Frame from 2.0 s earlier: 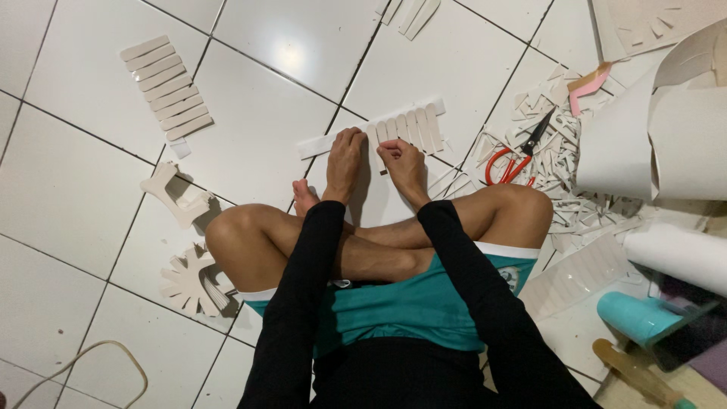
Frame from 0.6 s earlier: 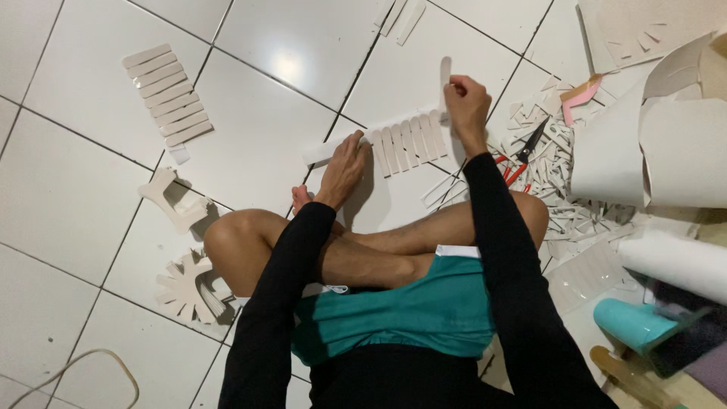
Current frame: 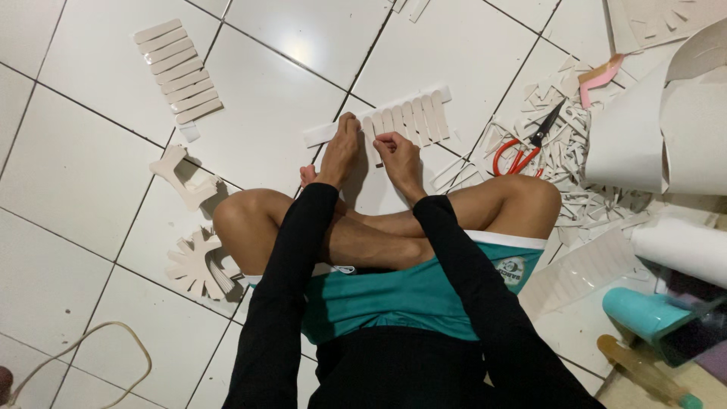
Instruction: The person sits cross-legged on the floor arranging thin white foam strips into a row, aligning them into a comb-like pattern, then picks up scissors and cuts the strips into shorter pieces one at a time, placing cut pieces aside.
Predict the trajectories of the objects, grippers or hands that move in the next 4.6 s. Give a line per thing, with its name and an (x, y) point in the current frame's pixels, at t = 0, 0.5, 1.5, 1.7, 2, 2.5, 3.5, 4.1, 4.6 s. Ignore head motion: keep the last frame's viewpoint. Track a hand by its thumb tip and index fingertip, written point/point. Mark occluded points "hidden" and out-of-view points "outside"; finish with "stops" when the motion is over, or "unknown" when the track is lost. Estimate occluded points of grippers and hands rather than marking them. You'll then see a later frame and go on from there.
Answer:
thin white foam strip: (370, 139) (370, 136) (396, 127) stops
thin white foam strip: (419, 9) (419, 9) (435, 26) (413, 71) (381, 134) (382, 136) (395, 132) stops
thin white foam strip: outside outside outside outside outside outside outside (412, 93) (383, 142)
left hand: (354, 137)/(356, 126) (356, 140)/(359, 128) (373, 137)/(375, 122) (368, 140)/(375, 124) (364, 138)/(369, 123) (364, 138)/(368, 126) (378, 145)/(383, 125) (370, 138)/(376, 118) (365, 138)/(371, 129)
right hand: (375, 142)/(379, 141) (375, 139)/(380, 138) (433, 42)/(442, 36) (421, 90)/(423, 82) (390, 146)/(390, 144) (387, 146)/(389, 144) (396, 28)/(406, 7) (418, 105)/(422, 97) (390, 144)/(393, 142)

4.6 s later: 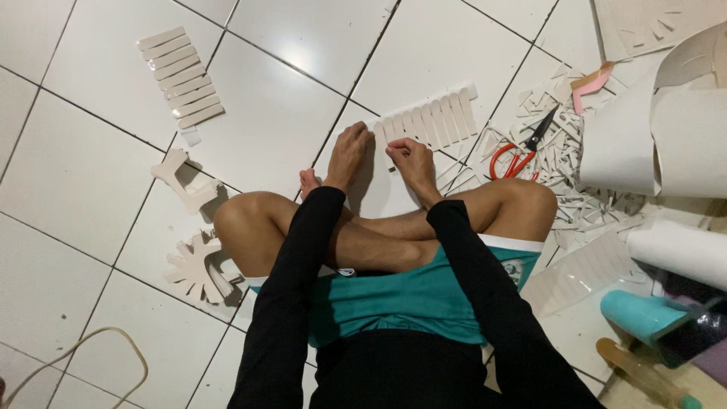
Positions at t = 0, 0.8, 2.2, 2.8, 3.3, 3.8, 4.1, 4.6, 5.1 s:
comb-like taped row of white strips: (423, 125) (423, 125) (423, 125) (423, 125) (423, 125) (423, 125) (434, 128) (430, 142) (402, 137)
thin white foam strip: (400, 127) (400, 127) (400, 127) (400, 127) (400, 127) (400, 127) (424, 139) (419, 146) (393, 134)
thin white foam strip: (390, 131) (390, 131) (390, 131) (390, 131) (390, 131) (390, 131) (415, 141) (411, 151) (386, 142)
thin white foam strip: (393, 135) (393, 135) (393, 135) (393, 135) (393, 135) (393, 135) (405, 148) (402, 154) (377, 147)
thin white foam strip: (382, 145) (386, 140) (386, 140) (386, 140) (386, 140) (386, 140) (394, 149) (393, 158) (369, 154)
thin white foam strip: hidden hidden (378, 148) (377, 148) (380, 153) (380, 153) (383, 159) (382, 162) (361, 159)
left hand: (364, 144)/(370, 135) (368, 149)/(378, 131) (360, 150)/(365, 136) (357, 149)/(365, 135) (361, 145)/(369, 132) (356, 143)/(352, 127) (369, 149)/(355, 134) (375, 153)/(360, 140) (345, 143)/(335, 131)
right hand: (388, 150)/(391, 147) (396, 107)/(405, 121) (384, 159)/(387, 155) (385, 157)/(387, 155) (387, 107)/(398, 107) (384, 92)/(402, 49) (471, 75)/(494, 53) (499, 163)/(531, 134) (506, 128)/(511, 138)

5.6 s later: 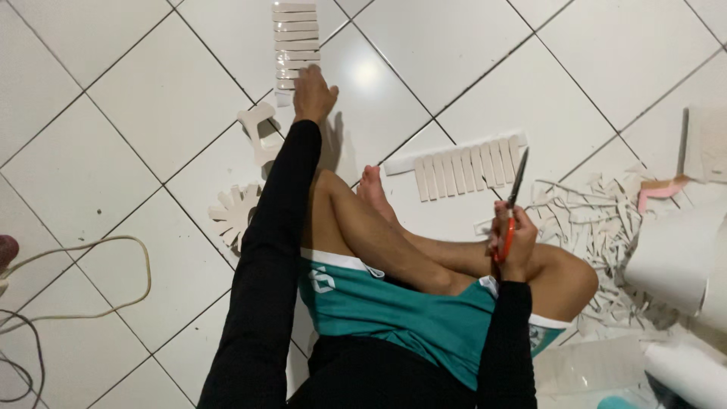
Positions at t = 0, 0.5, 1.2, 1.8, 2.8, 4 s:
red-handled scissors: (510, 209) (458, 169) (503, 285) (502, 318) (515, 315) (516, 303)
comb-like taped row of white strips: (296, 48) (335, 35) (545, 226) (576, 298) (541, 256) (541, 256)
round-tipped white foam strip: hidden hidden (477, 233) (511, 302) (504, 315) (481, 263)
small white tape scrap: hidden hidden hidden hidden (486, 254) (504, 228)
left hand: (337, 86)/(318, 65) (334, 56)/(331, 48) (483, 197)/(488, 183) (508, 259)/(507, 243) (508, 270)/(507, 249) (498, 257)/(492, 226)
right hand: (499, 205)/(495, 206) (445, 174)/(465, 159) (482, 280)/(471, 268) (472, 296)/(484, 288) (485, 299)/(486, 289) (490, 286)/(481, 266)

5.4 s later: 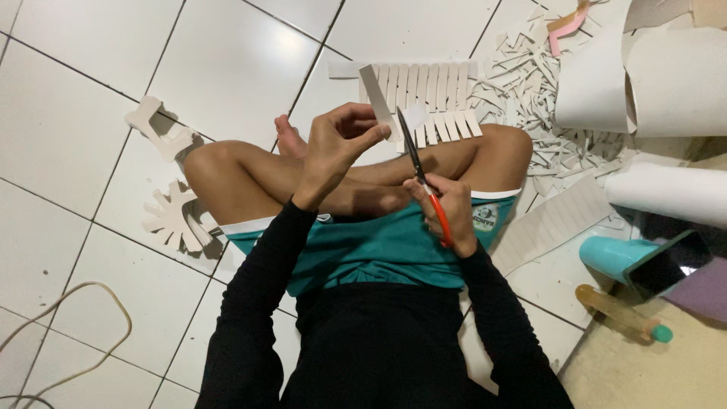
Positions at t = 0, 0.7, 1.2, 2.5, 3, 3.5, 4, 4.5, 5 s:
red-handled scissors: (421, 177) (458, 180) (415, 183) (423, 177) (421, 179) (420, 166) (420, 167) (416, 172) (414, 174)
comb-like taped row of white strips: (443, 127) (433, 129) (448, 100) (390, 82) stops
round-tipped white foam strip: (377, 100) (292, 6) stops
round-tipped white foam strip: hidden hidden (390, 127) (402, 168) (386, 175) (376, 152) (371, 139) (371, 99) (382, 92)
small white tape scrap: (415, 117) (349, 82) stops
left hand: (384, 129)/(382, 114) (398, 120)/(392, 126) (386, 104)/(386, 92) (403, 138)/(401, 120) (402, 149)/(399, 131) (409, 136)/(402, 122) (402, 137)/(386, 117) (389, 129)/(376, 113) (385, 122)/(383, 104)
right hand: (409, 181)/(414, 186) (443, 190)/(448, 180) (406, 193)/(406, 182) (407, 184)/(413, 173) (407, 184)/(412, 180) (407, 169)/(407, 159) (407, 171)/(405, 166) (400, 177)/(407, 176) (400, 179)/(403, 178)

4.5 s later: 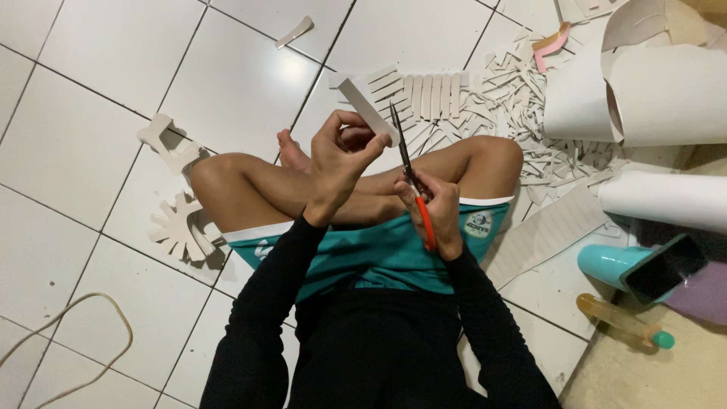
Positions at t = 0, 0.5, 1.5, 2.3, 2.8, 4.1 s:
red-handled scissors: (410, 178) (409, 181) (422, 172) (401, 185) (393, 187) (407, 178)
comb-like taped row of white strips: (385, 92) (385, 92) (385, 92) (380, 105) (412, 119) (331, 135)
round-tipped white foam strip: (366, 109) (376, 102) (293, 45) stops
round-tipped white foam strip: hidden hidden hidden (345, 134) (377, 153) (386, 180)
small white tape scrap: (345, 96) (345, 96) (346, 90) (386, 5) stops
left hand: (384, 138)/(371, 124) (379, 131)/(378, 115) (357, 103)/(349, 87) (336, 110)/(334, 95) (363, 125)/(362, 112) (385, 150)/(383, 138)
right hand: (395, 182)/(402, 183) (395, 185)/(399, 186) (410, 177)/(409, 176) (392, 194)/(388, 196) (379, 191)/(387, 169) (391, 188)/(397, 179)

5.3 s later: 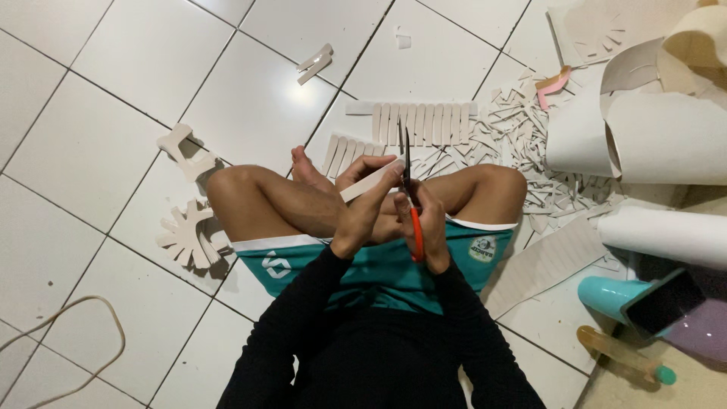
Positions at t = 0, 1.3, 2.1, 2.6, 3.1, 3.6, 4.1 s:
red-handled scissors: (409, 191) (403, 194) (420, 185) (423, 194) (422, 196) (385, 208) (396, 203)
comb-like taped row of white strips: (351, 155) (351, 155) (351, 155) (351, 155) (351, 148) (369, 142) (412, 167)
round-tipped white foam strip: (370, 181) (371, 129) (349, 122) (327, 61) stops
left hand: (398, 172)/(396, 162) (378, 153)/(375, 141) (339, 135)/(340, 119) (303, 72)/(287, 43) (340, 142)/(338, 131) (344, 131)/(345, 119) (374, 150)/(371, 136)
right hand: (395, 193)/(396, 182) (389, 197)/(394, 198) (410, 187)/(407, 199) (423, 191)/(411, 206) (417, 191)/(408, 204) (374, 216)/(376, 211) (381, 204)/(387, 193)

